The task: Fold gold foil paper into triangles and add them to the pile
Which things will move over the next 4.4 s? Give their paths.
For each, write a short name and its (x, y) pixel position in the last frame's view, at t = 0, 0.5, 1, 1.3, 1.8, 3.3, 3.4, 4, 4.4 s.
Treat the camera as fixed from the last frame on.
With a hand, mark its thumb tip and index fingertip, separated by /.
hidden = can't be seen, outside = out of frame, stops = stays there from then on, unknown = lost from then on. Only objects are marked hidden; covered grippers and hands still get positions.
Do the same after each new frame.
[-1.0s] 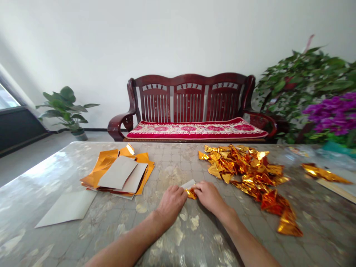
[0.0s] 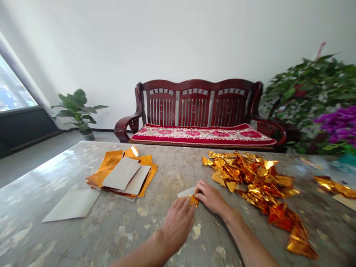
left hand: (192, 215)/(197, 204) (199, 220)/(196, 210) (196, 217)/(198, 204) (190, 213)/(194, 210) (192, 220)/(195, 206) (186, 197)/(186, 194) (185, 196)/(185, 187) (181, 191)/(182, 193) (183, 193)/(181, 196)
right hand: (197, 194)/(196, 196) (196, 193)/(196, 194) (195, 191)/(195, 192) (195, 191)/(195, 193) (194, 192)/(194, 194) (194, 192)/(193, 189) (195, 192)/(192, 188) (194, 190)/(192, 194) (194, 193)/(191, 195)

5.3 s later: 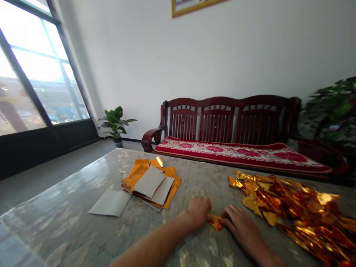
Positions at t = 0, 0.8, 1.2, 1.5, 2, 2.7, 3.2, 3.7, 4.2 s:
folded gold foil paper: (216, 222) (223, 222) (215, 225) (211, 206) (221, 213) (222, 232) (221, 234) (218, 231) (211, 211)
left hand: (214, 221)/(209, 208) (222, 224)/(218, 220) (212, 223)/(214, 227) (205, 208)/(208, 211) (225, 231)/(227, 227) (221, 214)/(215, 217) (221, 218)/(216, 222) (214, 217)/(213, 220) (204, 204)/(201, 209)
right hand: (222, 218)/(224, 220) (224, 218)/(222, 223) (223, 221)/(217, 219) (231, 208)/(225, 209) (225, 210)/(224, 219) (218, 216)/(221, 227) (217, 217)/(220, 230) (217, 220)/(219, 230) (221, 215)/(219, 207)

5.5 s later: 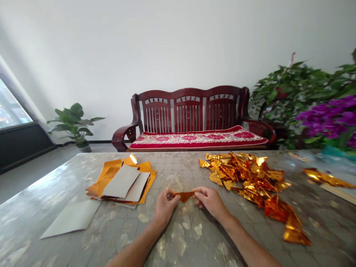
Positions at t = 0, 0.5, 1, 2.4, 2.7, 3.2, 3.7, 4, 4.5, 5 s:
left hand: (180, 196)/(175, 197) (182, 197)/(179, 195) (181, 198)/(184, 195) (180, 197)/(182, 202) (182, 199)/(184, 204) (185, 201)/(191, 204) (187, 200)/(190, 200) (187, 200)/(190, 201) (187, 202)/(192, 200) (186, 201)/(189, 203)
right hand: (195, 193)/(191, 192) (196, 192)/(194, 192) (196, 193)/(193, 195) (197, 199)/(192, 200) (195, 199)/(191, 203) (195, 199)/(191, 202) (195, 199)/(191, 201) (195, 199)/(190, 200) (194, 199)/(189, 200) (193, 200)/(187, 201)

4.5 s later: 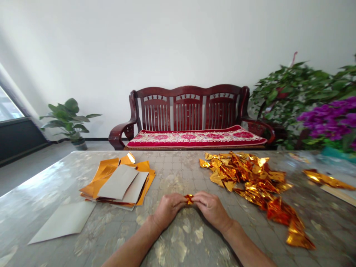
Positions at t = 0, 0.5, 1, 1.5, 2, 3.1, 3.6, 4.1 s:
left hand: (187, 204)/(192, 202) (186, 203)/(189, 205) (184, 200)/(187, 201) (185, 203)/(185, 208) (186, 206)/(188, 210) (184, 196)/(187, 199) (183, 200)/(188, 202) (182, 198)/(184, 202)
right hand: (195, 200)/(189, 202) (193, 202)/(187, 203) (195, 198)/(189, 198) (194, 201)/(188, 203) (194, 202)/(189, 206) (195, 198)/(190, 193) (194, 199)/(189, 201) (196, 199)/(189, 201)

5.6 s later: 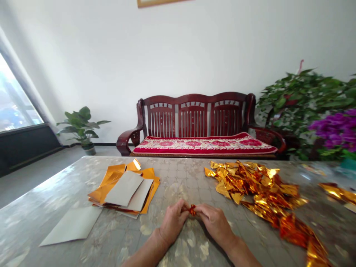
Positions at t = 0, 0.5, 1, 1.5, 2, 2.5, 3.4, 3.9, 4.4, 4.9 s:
folded gold foil paper: (192, 210) (192, 207) (195, 208) (195, 209) (194, 208) (192, 204) (193, 210) (188, 203) (191, 205) (192, 207)
left hand: (186, 212)/(189, 211) (188, 211)/(189, 216) (190, 214)/(191, 213) (190, 220)/(193, 217) (188, 216)/(193, 213) (187, 206)/(194, 201) (190, 206)/(196, 208) (186, 201)/(189, 202) (189, 204)/(192, 206) (189, 203)/(193, 206)
right hand: (198, 210)/(191, 212) (199, 207)/(193, 202) (201, 208)/(194, 208) (200, 209)/(194, 211) (200, 208)/(194, 209) (202, 207)/(194, 200) (197, 206)/(192, 206) (196, 211)/(191, 205) (195, 208)/(191, 207) (201, 206)/(196, 208)

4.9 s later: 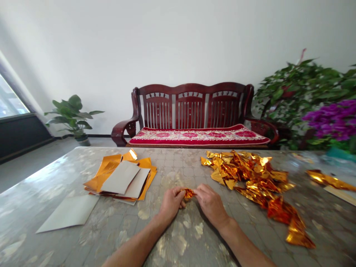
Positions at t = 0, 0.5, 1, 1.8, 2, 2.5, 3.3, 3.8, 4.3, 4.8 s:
left hand: (186, 190)/(189, 192) (185, 190)/(189, 191) (177, 189)/(183, 183) (182, 195)/(188, 193) (182, 194)/(186, 195) (183, 195)/(186, 198) (187, 196)/(188, 202) (187, 200)/(187, 207) (186, 199)/(187, 205) (182, 193)/(186, 196)
right hand: (197, 192)/(192, 194) (196, 193)/(193, 197) (201, 191)/(196, 193) (198, 194)/(196, 200) (196, 194)/(194, 199) (196, 195)/(193, 200) (194, 197)/(191, 202) (193, 199)/(191, 206) (193, 198)/(192, 205) (197, 193)/(192, 187)

